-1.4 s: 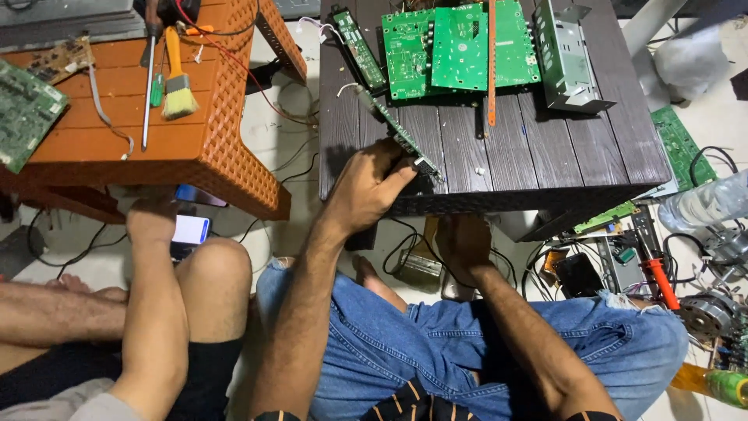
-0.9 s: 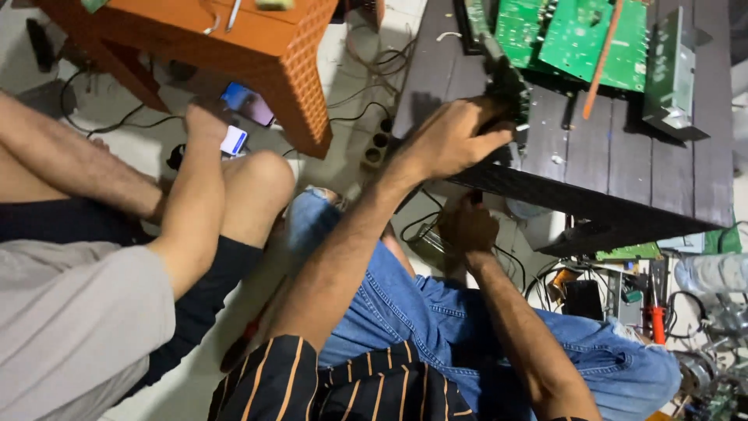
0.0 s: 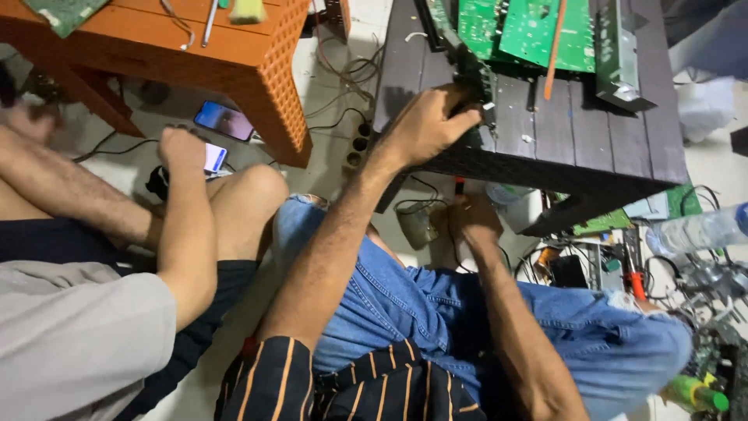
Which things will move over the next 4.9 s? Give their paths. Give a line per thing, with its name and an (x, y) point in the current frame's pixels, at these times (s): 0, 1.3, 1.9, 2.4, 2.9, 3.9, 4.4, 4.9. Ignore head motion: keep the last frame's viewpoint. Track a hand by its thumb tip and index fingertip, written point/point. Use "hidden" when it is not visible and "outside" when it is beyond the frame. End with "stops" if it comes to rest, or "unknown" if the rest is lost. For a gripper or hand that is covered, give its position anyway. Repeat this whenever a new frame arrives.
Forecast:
green circuit board with RCA jacks: (476, 84) (534, 73) (571, 74) (582, 94) (586, 81) (510, 61) (513, 75) (506, 83)
small green electronic component: hidden hidden hidden hidden hidden (575, 115) (568, 126) (600, 150)
red-handled corded soldering iron: (459, 188) (478, 214) stops
left hand: (482, 116)/(454, 137) (524, 121)/(508, 124) (548, 89)/(538, 70) (546, 104)/(555, 85) (546, 106)/(569, 80) (485, 82)/(486, 82) (496, 88)/(500, 74) (489, 92)/(498, 73)
right hand: (458, 199)/(463, 204) (549, 100)/(540, 125) (608, 99)/(574, 119) (562, 114)/(544, 141) (556, 111)/(548, 128) (574, 122)/(575, 104) (583, 124)/(575, 122) (613, 159)/(610, 150)

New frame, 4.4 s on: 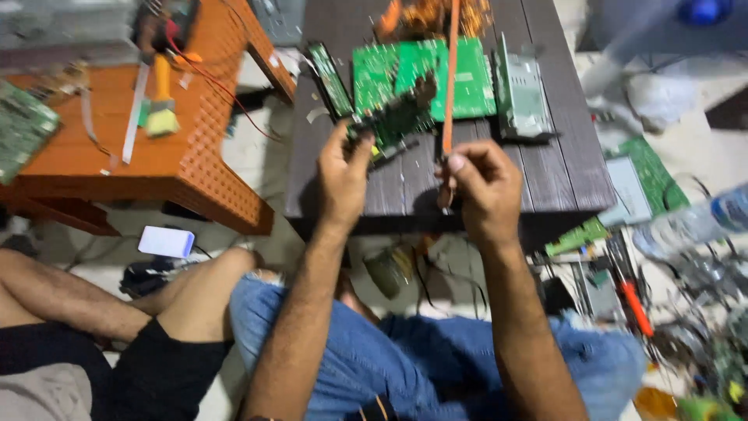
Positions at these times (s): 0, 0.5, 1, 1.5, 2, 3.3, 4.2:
green circuit board with RCA jacks: (395, 118) (391, 127) (390, 137) (420, 155) (413, 155) stops
small green electronic component: (445, 160) (479, 177) (514, 195) (514, 204) (482, 180) (387, 128) hidden
left hand: (373, 137)/(374, 124) (369, 142)/(370, 124) (364, 145)/(388, 126) (388, 198)/(421, 157) (480, 189)/(486, 176) (382, 125)/(373, 118) (332, 118)/(340, 106)
right hand: (455, 157)/(453, 154) (501, 180)/(497, 171) (538, 189)/(518, 186) (553, 203)/(532, 203) (514, 190)/(496, 176) (477, 282)/(480, 283) (467, 130)/(484, 126)

